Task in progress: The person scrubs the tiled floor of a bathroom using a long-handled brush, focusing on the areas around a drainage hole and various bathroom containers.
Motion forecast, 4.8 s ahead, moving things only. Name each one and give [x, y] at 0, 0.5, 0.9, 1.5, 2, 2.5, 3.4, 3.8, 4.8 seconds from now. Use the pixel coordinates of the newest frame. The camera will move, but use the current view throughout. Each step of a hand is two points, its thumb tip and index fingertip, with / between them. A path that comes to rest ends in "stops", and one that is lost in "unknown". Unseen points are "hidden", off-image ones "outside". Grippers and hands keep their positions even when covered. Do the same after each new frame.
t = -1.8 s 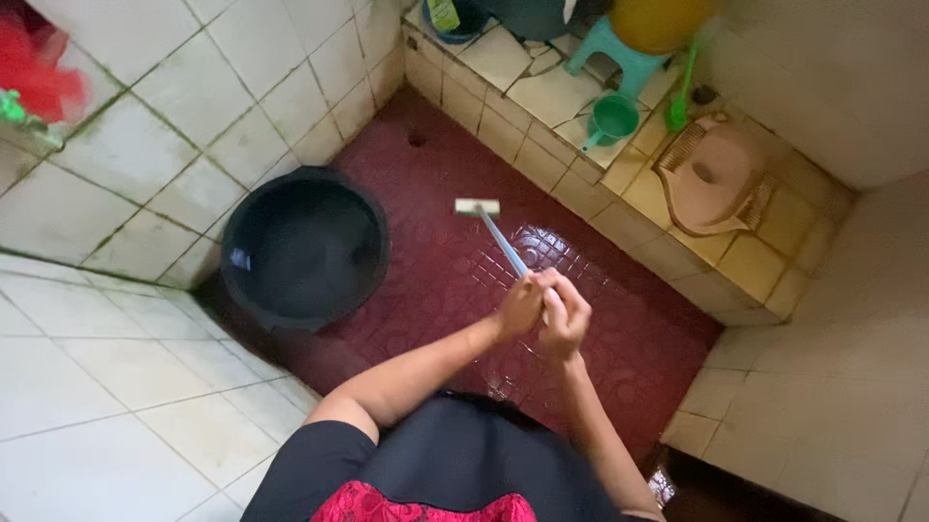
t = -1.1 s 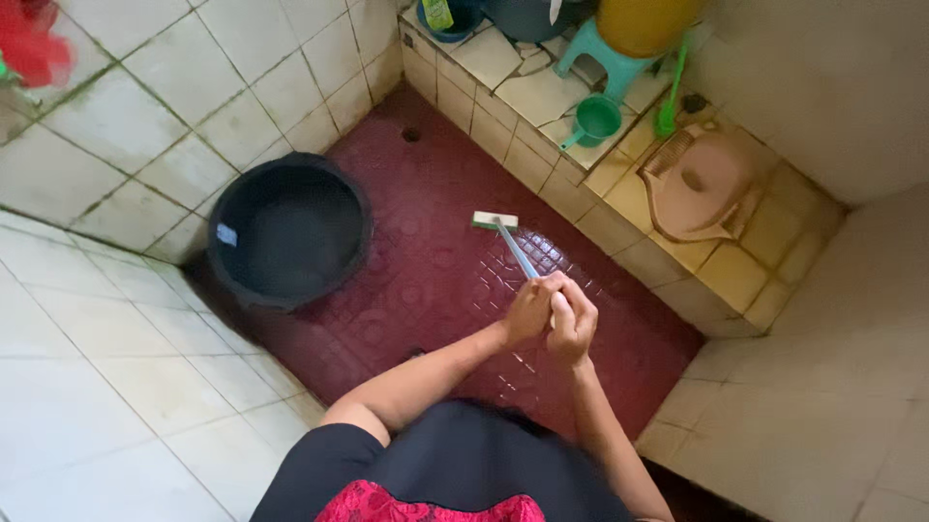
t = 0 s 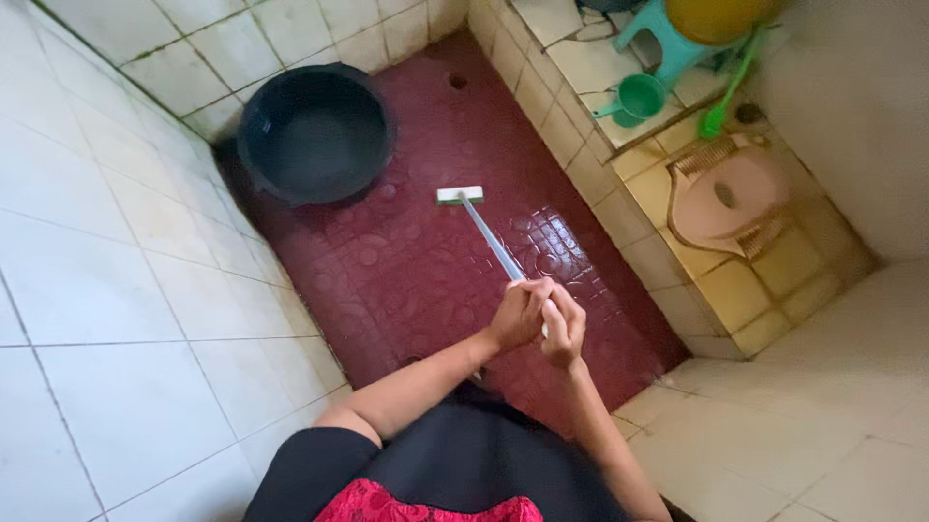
long-handled scrub brush: [495, 245] [452, 232] [423, 206] [407, 206] [418, 211] [437, 219] [547, 308] [543, 286] [589, 291]
left hand: [546, 285]/[544, 297] [491, 262]/[496, 279] [467, 236]/[471, 255] [448, 230]/[455, 249] [466, 251]/[466, 261] [478, 257]/[477, 266] [601, 325]/[597, 346] [576, 325]/[577, 341] [619, 331]/[619, 334]
right hand: [551, 302]/[531, 290] [494, 278]/[476, 275] [463, 251]/[446, 243] [445, 244]/[429, 238] [453, 259]/[442, 264] [461, 268]/[450, 269] [609, 352]/[588, 336] [575, 346]/[559, 342] [622, 355]/[610, 336]

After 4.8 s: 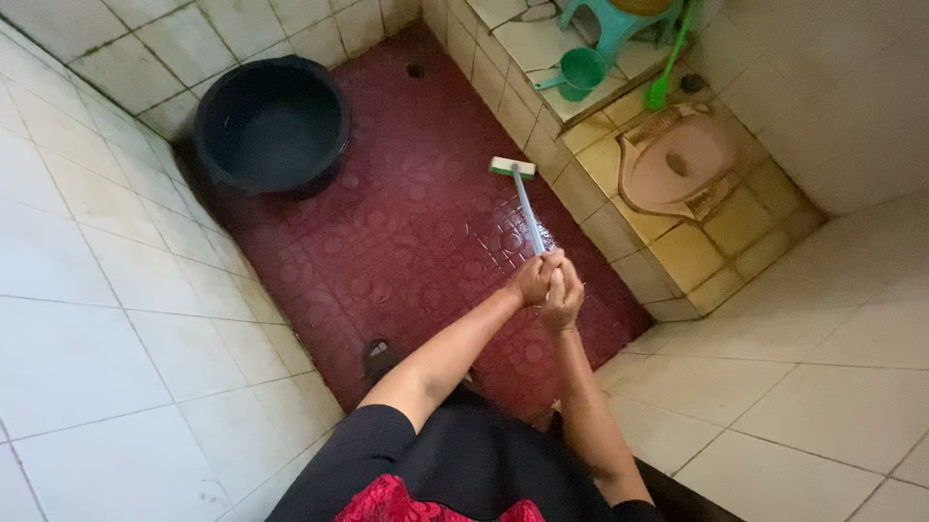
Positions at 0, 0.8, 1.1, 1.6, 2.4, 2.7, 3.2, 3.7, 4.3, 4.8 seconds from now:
long-handled scrub brush: [530, 220] [531, 207] [530, 161] [518, 92] [486, 17] [486, 23] [485, 8] [481, 5] outside [432, 7]
left hand: [561, 259]/[564, 266] [572, 248]/[569, 265] [568, 216]/[565, 223] [557, 139]/[552, 143] [519, 52]/[522, 80] [524, 68]/[519, 82] [512, 43]/[518, 70] [505, 32]/[514, 51] [493, 21]/[504, 38] [465, 21]/[477, 34]
right hand: [560, 273]/[548, 257] [574, 264]/[559, 249] [568, 216]/[553, 204] [555, 130]/[542, 119] [523, 46]/[509, 44] [522, 53]/[508, 47] [520, 37]/[506, 29] [512, 40]/[506, 19] [504, 28]/[491, 11] [476, 28]/[460, 17]

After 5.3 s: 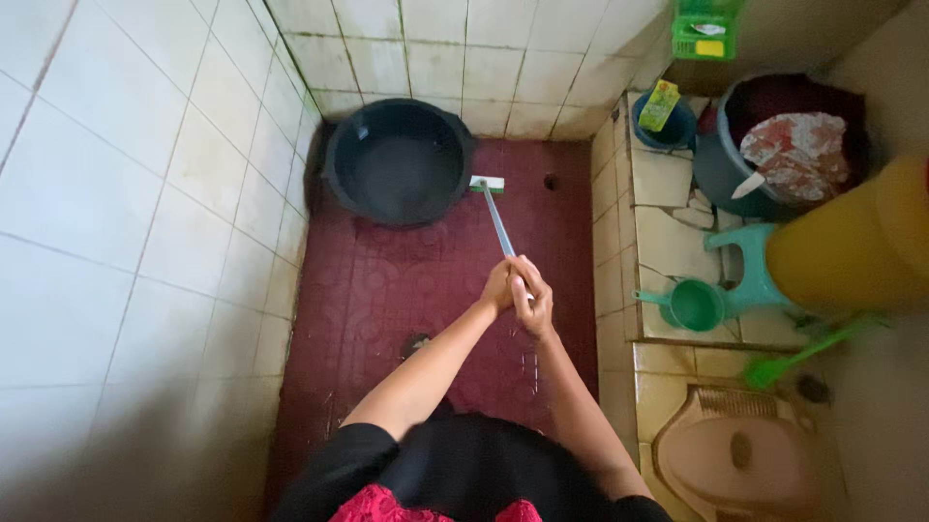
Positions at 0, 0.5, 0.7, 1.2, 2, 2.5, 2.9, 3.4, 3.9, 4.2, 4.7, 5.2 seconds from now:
long-handled scrub brush: [501, 232] [489, 198] [483, 179] [469, 154] [476, 151] [496, 134] [524, 108] [517, 68] [470, 38] [455, 25] [441, 6] outside
left hand: [525, 263]/[532, 274] [519, 219]/[533, 220] [516, 198]/[523, 208] [501, 188]/[513, 173] [489, 182]/[502, 175] [508, 162]/[515, 157] [537, 133]/[539, 134] [545, 71]/[546, 88] [475, 24]/[490, 43] [448, 19]/[453, 20] outside outside
right hand: [516, 278]/[511, 259] [531, 223]/[516, 219] [523, 203]/[502, 206] [504, 186]/[489, 184] [502, 186]/[487, 196] [515, 161]/[500, 174] [542, 139]/[528, 150] [557, 91]/[542, 104] [499, 44]/[486, 55] [468, 18]/[458, 29] outside/[445, 5] outside

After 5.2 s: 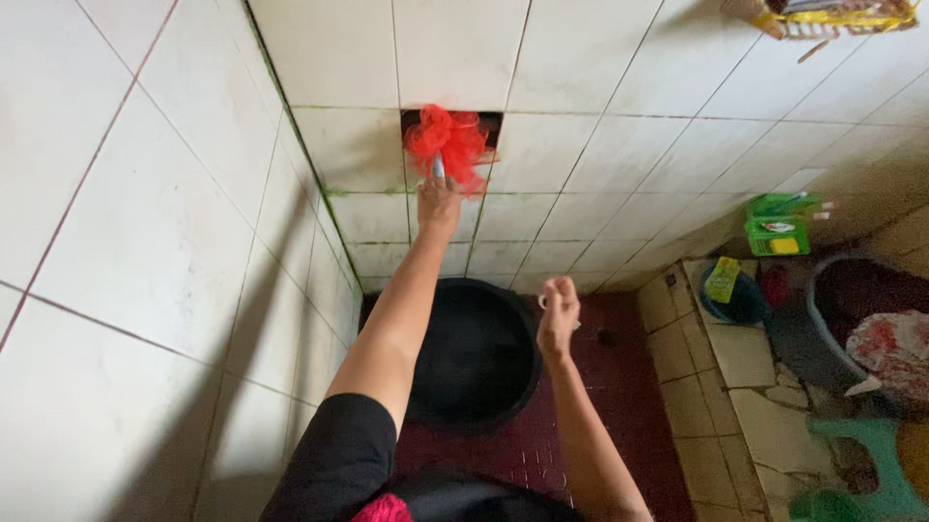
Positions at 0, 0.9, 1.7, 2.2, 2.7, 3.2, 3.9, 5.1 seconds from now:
long-handled scrub brush: [553, 306] [535, 271] [541, 302] [553, 318] [578, 375] [633, 432] [682, 438] [649, 393]
green tap handle: [438, 186] [439, 176] [439, 194] [431, 207] stops
left hand: [450, 193]/[445, 180] [463, 187]/[450, 179] [458, 196]/[433, 184] [517, 246]/[508, 233] [600, 413]/[605, 405] [635, 481]/[632, 483] [715, 504]/[696, 500] [662, 444]/[652, 443]
right hand: [551, 286]/[547, 292] [504, 232]/[505, 241] [518, 264]/[514, 271] [557, 311]/[548, 316] [587, 406]/[570, 410] [618, 478]/[601, 480] [683, 486]/[665, 489] [637, 439]/[622, 439]

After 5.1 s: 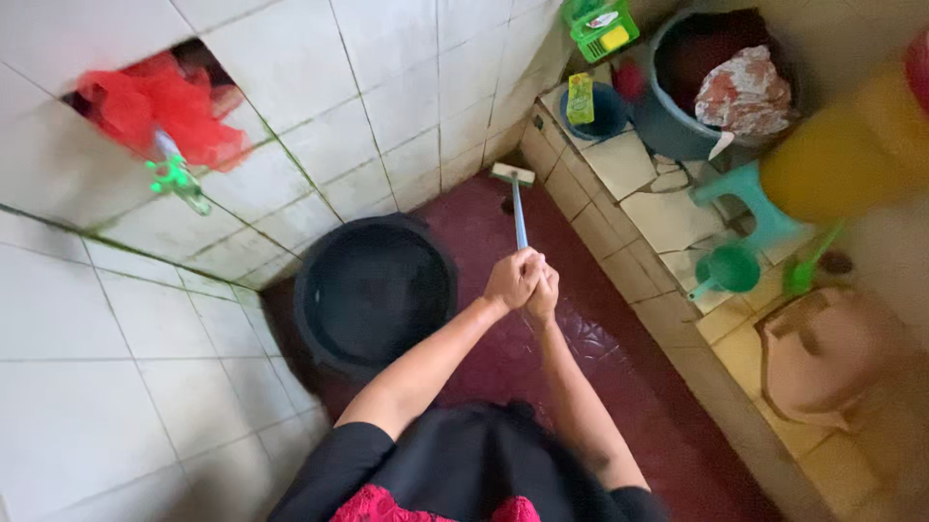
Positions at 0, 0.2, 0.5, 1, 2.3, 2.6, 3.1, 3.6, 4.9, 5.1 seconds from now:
long-handled scrub brush: [520, 222] [495, 236] [482, 231] [468, 238] [489, 268] [505, 282] [522, 305] [561, 358] [648, 354] [700, 384]
left hand: [541, 260]/[538, 263] [517, 276]/[516, 280] [500, 275]/[496, 281] [499, 293]/[506, 278] [554, 280]/[549, 271] [561, 292]/[567, 292] [578, 328]/[571, 318] [601, 387]/[604, 360] [699, 346]/[673, 319] [775, 355]/[725, 323]
right hand: [535, 265]/[524, 272] [517, 283]/[505, 289] [500, 282]/[488, 288] [496, 286]/[485, 293] [543, 274]/[536, 284] [563, 290]/[557, 303] [573, 329]/[565, 339] [611, 388]/[600, 395] [685, 327]/[676, 338] [734, 327]/[723, 344]

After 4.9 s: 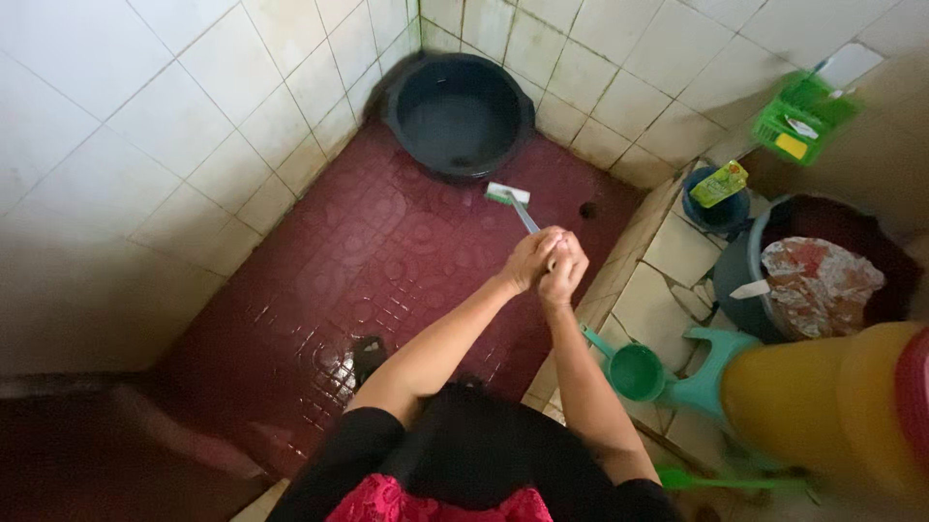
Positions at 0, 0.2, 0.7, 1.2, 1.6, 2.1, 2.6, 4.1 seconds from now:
long-handled scrub brush: [528, 222] [525, 243] [533, 258] [510, 265] [469, 261] [444, 250] [404, 207] [324, 106]
left hand: [558, 244]/[568, 243] [584, 268]/[589, 251] [582, 291]/[580, 282] [569, 305]/[562, 297] [546, 300]/[534, 288] [511, 287]/[507, 275] [464, 243]/[468, 233] [355, 149]/[377, 155]
right hand: [567, 244]/[552, 251] [590, 248]/[568, 260] [588, 270]/[568, 286] [569, 284]/[546, 296] [538, 278]/[524, 297] [506, 268]/[494, 285] [465, 225]/[453, 242] [370, 146]/[363, 163]

